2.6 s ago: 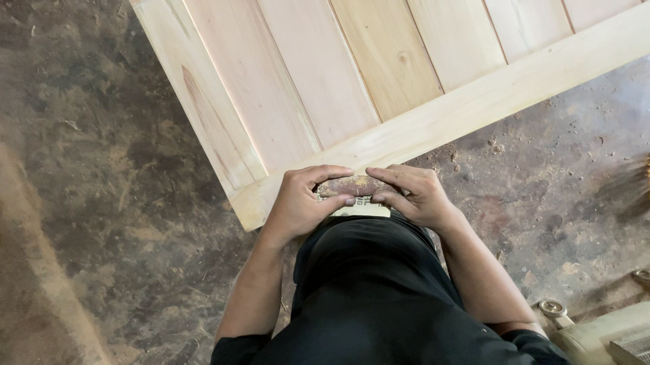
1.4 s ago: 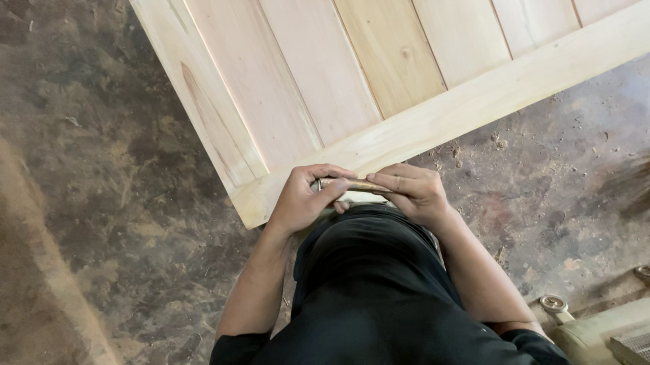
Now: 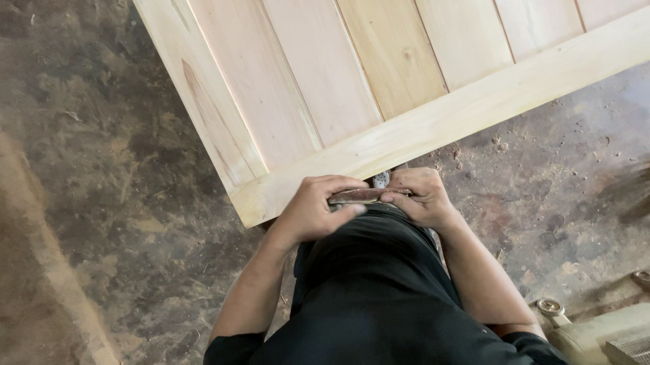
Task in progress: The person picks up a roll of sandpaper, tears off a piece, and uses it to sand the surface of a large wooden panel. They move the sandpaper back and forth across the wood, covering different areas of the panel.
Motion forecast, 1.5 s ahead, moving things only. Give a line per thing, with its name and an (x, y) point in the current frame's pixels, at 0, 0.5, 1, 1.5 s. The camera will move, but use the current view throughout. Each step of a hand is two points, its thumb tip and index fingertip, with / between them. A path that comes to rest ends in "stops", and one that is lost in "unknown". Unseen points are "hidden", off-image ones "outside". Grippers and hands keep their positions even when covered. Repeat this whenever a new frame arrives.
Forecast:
folded piece of reddish-brown sandpaper: (361, 195) (397, 200) (405, 208) (385, 222)
left hand: (359, 209)/(365, 191) (383, 203)/(378, 202) (405, 219)/(402, 211) (390, 235)/(385, 232)
right hand: (380, 198)/(387, 199) (411, 199)/(414, 197) (418, 208)/(417, 205) (398, 230)/(394, 224)

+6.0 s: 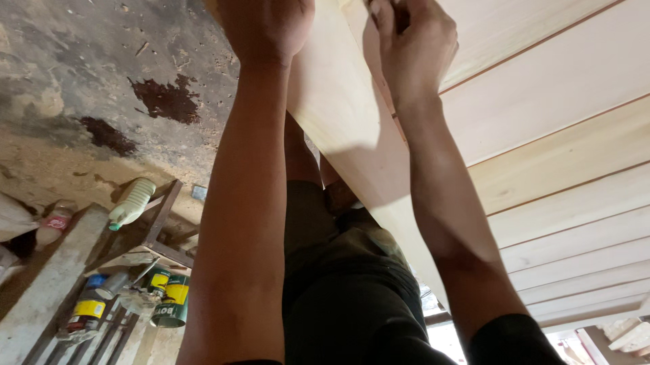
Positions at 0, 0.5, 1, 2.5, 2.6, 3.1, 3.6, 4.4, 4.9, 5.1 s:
folded piece of reddish-brown sandpaper: (400, 16) (397, 16) (350, 4) (432, 84) (414, 102) (354, 121) (362, 114) (372, 98) (366, 83) (373, 93)
right hand: (371, 3)/(381, 16) (364, 2)/(370, 10) (362, 8)/(362, 20) (463, 48)/(438, 70) (446, 67)/(427, 84) (355, 131)/(354, 128) (359, 117)/(372, 117) (353, 90)/(374, 92) (349, 75)/(373, 88) (356, 85)/(381, 89)

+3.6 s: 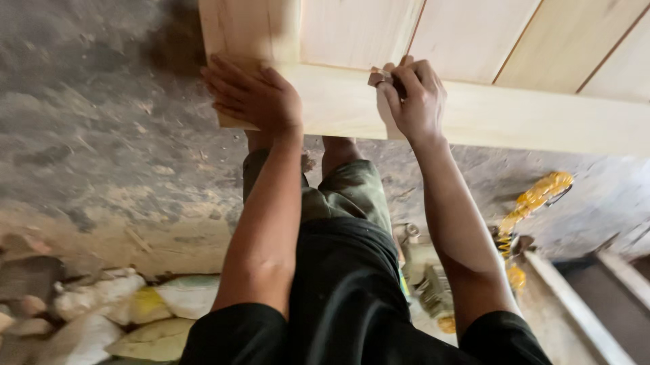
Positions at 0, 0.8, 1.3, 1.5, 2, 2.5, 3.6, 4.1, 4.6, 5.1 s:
folded piece of reddish-brown sandpaper: (386, 80) (382, 63) (366, 62) (376, 63) (391, 65) (384, 58) (388, 52) (372, 51) (366, 48) (368, 59)
left hand: (260, 65)/(214, 59) (259, 68)/(215, 62) (262, 62)/(218, 60) (263, 62)/(219, 59) (261, 57)/(214, 57) (265, 59)/(223, 62) (269, 56)/(229, 60) (262, 45)/(217, 50) (264, 46)/(220, 51) (259, 48)/(217, 46)
right hand: (386, 84)/(394, 75) (364, 73)/(379, 59) (351, 70)/(374, 60) (360, 71)/(379, 54) (370, 70)/(392, 59) (368, 65)/(389, 48) (373, 65)/(400, 48) (360, 59)/(392, 50) (355, 56)/(384, 49) (372, 42)/(373, 55)

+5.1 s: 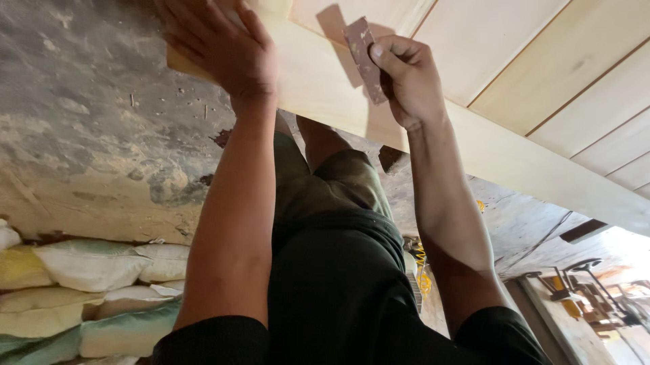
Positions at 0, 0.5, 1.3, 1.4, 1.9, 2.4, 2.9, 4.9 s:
folded piece of reddish-brown sandpaper: (366, 61) (371, 84) (381, 66) (382, 68) (381, 64) (393, 65) (407, 75) outside
left hand: (240, 6)/outside (239, 7)/outside (246, 15)/outside (246, 12)/outside (257, 15)/(205, 0) (266, 16)/(212, 3) (264, 23)/(212, 11) unknown
right hand: (374, 44)/(371, 59) (394, 103)/(375, 89) (378, 80)/(393, 66) (385, 74)/(392, 69) (361, 67)/(394, 63) (366, 80)/(399, 64) (376, 82)/(411, 73) outside

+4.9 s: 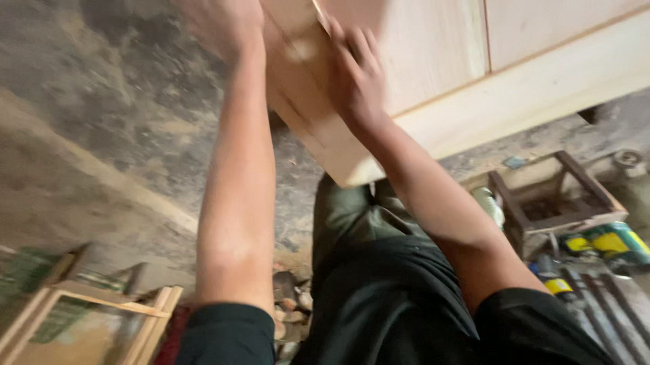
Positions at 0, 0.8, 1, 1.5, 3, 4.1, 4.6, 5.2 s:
folded piece of reddish-brown sandpaper: (325, 22) (333, 25) (335, 26) (333, 16) outside hidden (333, 19) outside
right hand: (337, 49)/(331, 21) outside (350, 37)/(333, 6) (343, 15)/outside outside unknown

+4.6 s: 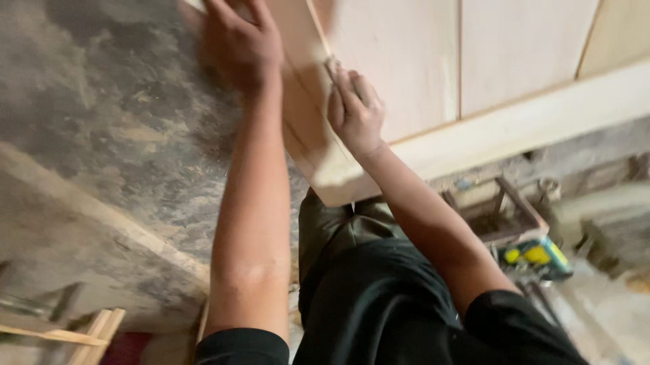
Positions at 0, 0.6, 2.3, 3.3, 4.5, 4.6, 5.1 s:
folded piece of reddish-brown sandpaper: (332, 69) outside hidden (418, 140) (450, 219) (461, 220) (541, 243)
left hand: outside outside outside outside (388, 124)/(393, 85) (384, 119)/(385, 83) (466, 124)/(473, 84)
right hand: (346, 94)/(340, 72) (324, 13)/outside unknown

